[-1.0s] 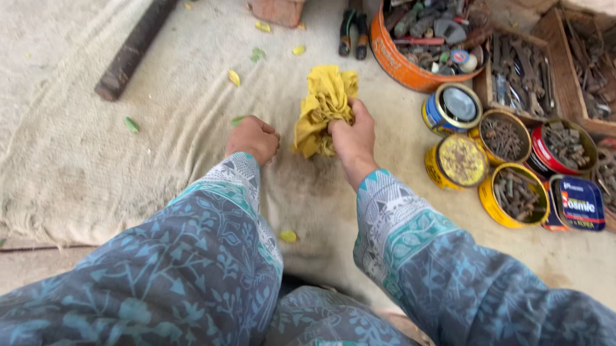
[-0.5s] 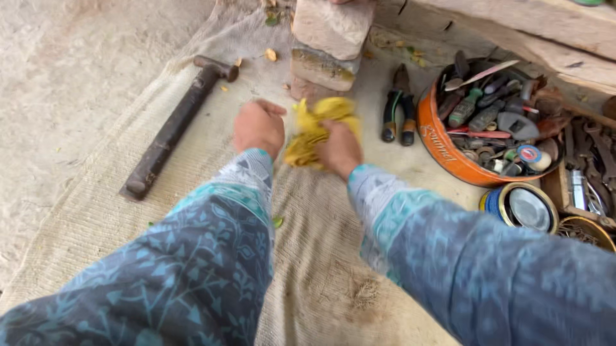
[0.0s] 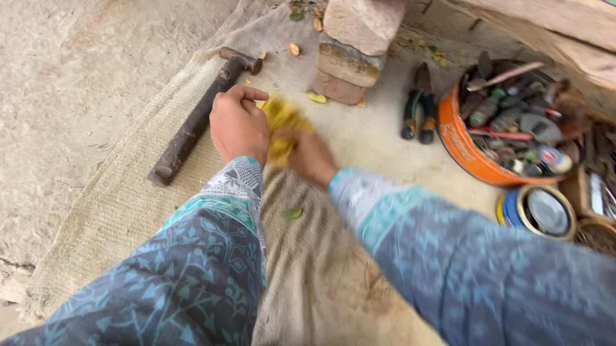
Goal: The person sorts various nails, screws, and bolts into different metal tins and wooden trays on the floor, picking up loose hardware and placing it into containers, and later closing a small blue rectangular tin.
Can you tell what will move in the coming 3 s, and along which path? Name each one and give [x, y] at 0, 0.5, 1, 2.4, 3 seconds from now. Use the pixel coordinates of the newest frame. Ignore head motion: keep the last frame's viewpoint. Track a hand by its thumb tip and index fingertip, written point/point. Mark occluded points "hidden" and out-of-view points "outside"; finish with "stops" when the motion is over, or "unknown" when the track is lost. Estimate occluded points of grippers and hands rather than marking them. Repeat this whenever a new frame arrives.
yellow cloth rag: [282, 127] [310, 223] [486, 276] [200, 219] [200, 219]
left hand: [242, 98]/[260, 95] [280, 190]/[299, 187] [414, 272]/[433, 273] [351, 185]/[347, 182] [478, 220]/[472, 216]
right hand: [291, 152]/[274, 133] [317, 252]/[316, 233] [510, 300]/[494, 275] [356, 201]/[352, 206] [525, 232]/[508, 233]

